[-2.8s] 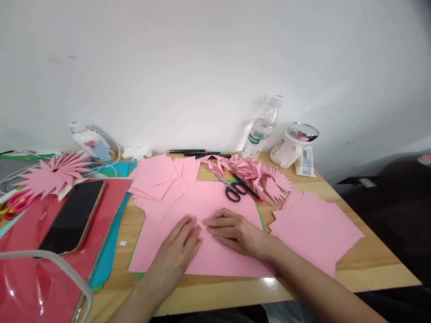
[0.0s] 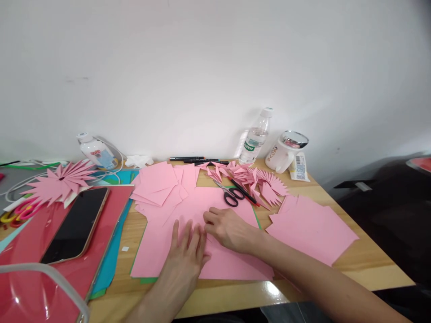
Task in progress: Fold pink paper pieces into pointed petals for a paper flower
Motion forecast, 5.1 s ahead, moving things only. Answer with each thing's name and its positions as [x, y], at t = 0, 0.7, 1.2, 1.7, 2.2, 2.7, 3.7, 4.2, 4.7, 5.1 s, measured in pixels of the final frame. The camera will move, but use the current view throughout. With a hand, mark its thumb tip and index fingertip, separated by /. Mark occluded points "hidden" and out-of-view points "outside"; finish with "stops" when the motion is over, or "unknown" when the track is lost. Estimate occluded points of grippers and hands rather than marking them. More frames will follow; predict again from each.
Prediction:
small folded pink paper petal: [201, 232] [202, 233] [197, 229] [193, 230] [202, 236] [202, 220] [210, 199] [210, 203] [211, 203] [213, 208]
left hand: [207, 252]/[207, 233] [213, 262]/[207, 234] [216, 267]/[209, 241] [216, 267]/[209, 240] [212, 265]/[209, 242] [206, 215]/[202, 215] [207, 198]/[206, 196] [209, 199]/[208, 201] stops
right hand: [210, 231]/[213, 236] [209, 226]/[213, 231] [196, 222]/[201, 228] [186, 220]/[188, 226] [213, 238]/[210, 234] [208, 210]/[202, 201] [212, 199]/[212, 193] [211, 199]/[211, 198] [213, 200]/[213, 198] [212, 200]/[213, 202]

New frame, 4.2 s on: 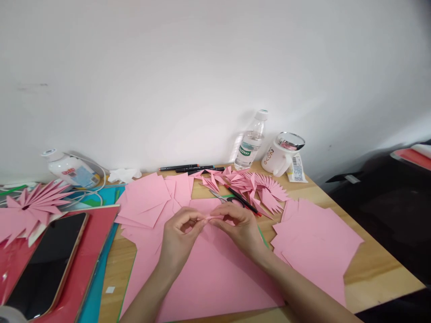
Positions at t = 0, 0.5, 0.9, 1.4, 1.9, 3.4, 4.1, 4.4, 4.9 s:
small folded pink paper petal: [209, 224] [211, 225] [213, 230] [213, 235] [214, 231] [209, 229] [205, 222] stops
left hand: [208, 220]/[207, 222] [209, 221]/[208, 218] [211, 222]/[209, 222] [212, 228]/[209, 228] [212, 225]/[209, 217] [207, 219]/[201, 224] [208, 219]/[202, 226] [209, 220]/[208, 215] [206, 216]/[203, 223]
right hand: [210, 220]/[210, 218] [212, 220]/[212, 217] [211, 222]/[212, 222] [211, 228]/[216, 229] [211, 226]/[215, 222] [213, 220]/[218, 220] [216, 219]/[218, 216] [218, 219]/[221, 216] [215, 217]/[216, 208]

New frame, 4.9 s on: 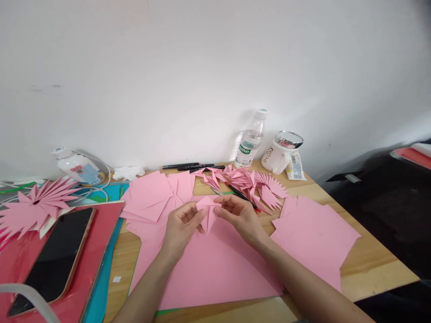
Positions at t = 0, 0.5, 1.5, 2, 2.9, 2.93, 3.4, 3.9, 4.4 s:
small folded pink paper petal: [209, 214] [207, 219] [205, 211] [206, 203] [208, 206] [208, 206] [209, 205] [209, 208] [203, 210]
left hand: [208, 210]/[205, 217] [211, 215]/[209, 216] [207, 212]/[195, 224] [208, 211]/[198, 208] [210, 213]/[204, 215] [209, 213]/[204, 215] [211, 212]/[205, 217] [215, 216]/[210, 212] [209, 214]/[201, 222]
right hand: [216, 210]/[217, 203] [215, 211]/[215, 206] [216, 210]/[216, 206] [215, 212]/[218, 208] [214, 214]/[215, 209] [213, 214]/[215, 209] [212, 215]/[215, 212] [214, 214]/[222, 211] [210, 221]/[213, 206]

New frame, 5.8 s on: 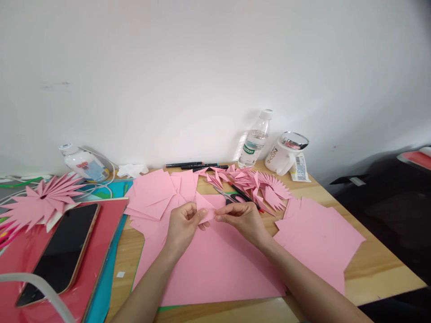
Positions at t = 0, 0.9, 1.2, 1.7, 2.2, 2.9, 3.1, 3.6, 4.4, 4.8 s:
small folded pink paper petal: [205, 209] [206, 209] [211, 212] [211, 211] [208, 210] [209, 207] [208, 209] [204, 213] [204, 218] [205, 219]
right hand: [216, 219]/[216, 214] [212, 223]/[214, 208] [205, 230]/[209, 216] [205, 228]/[210, 215] [213, 222]/[217, 216] [216, 210]/[220, 214] [216, 211]/[220, 215] [218, 212]/[217, 211] [220, 216]/[218, 216] [218, 219]/[213, 215]

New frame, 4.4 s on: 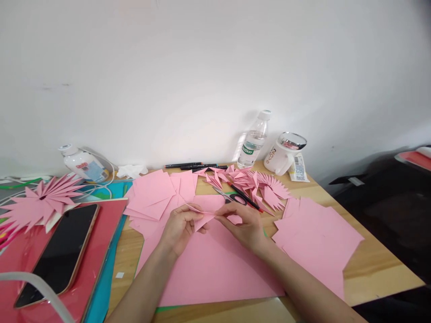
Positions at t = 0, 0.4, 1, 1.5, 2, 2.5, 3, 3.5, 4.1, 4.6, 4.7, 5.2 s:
small folded pink paper petal: [203, 218] [205, 219] [207, 221] [205, 217] [202, 213] [213, 210] [214, 209] [215, 213] stops
left hand: [204, 217]/[201, 212] [205, 219]/[201, 214] [216, 224]/[210, 216] [214, 216]/[213, 215] [212, 213]/[208, 210] [218, 217]/[215, 214] [220, 218]/[215, 218] [211, 209]/[214, 223] [212, 210]/[212, 223] [218, 215]/[215, 225] stops

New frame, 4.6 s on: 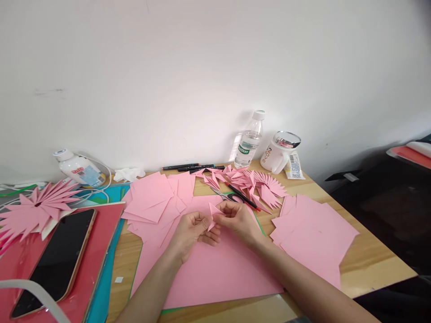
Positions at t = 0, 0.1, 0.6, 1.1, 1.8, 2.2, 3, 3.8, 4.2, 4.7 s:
left hand: [215, 216]/[213, 226] [215, 216]/[213, 227] [217, 217]/[212, 228] [218, 219]/[215, 225] [215, 217]/[213, 224] [216, 218]/[212, 228] [214, 213]/[210, 214] [216, 217]/[212, 216] [216, 218]/[212, 213] [211, 214]/[211, 211]
right hand: [213, 217]/[215, 218] [213, 217]/[216, 218] [214, 214]/[218, 216] [216, 212]/[219, 214] [214, 215]/[217, 215] [214, 219]/[217, 216] [217, 208]/[212, 205] [213, 213]/[214, 213] [216, 208]/[217, 212] [218, 205]/[218, 210]

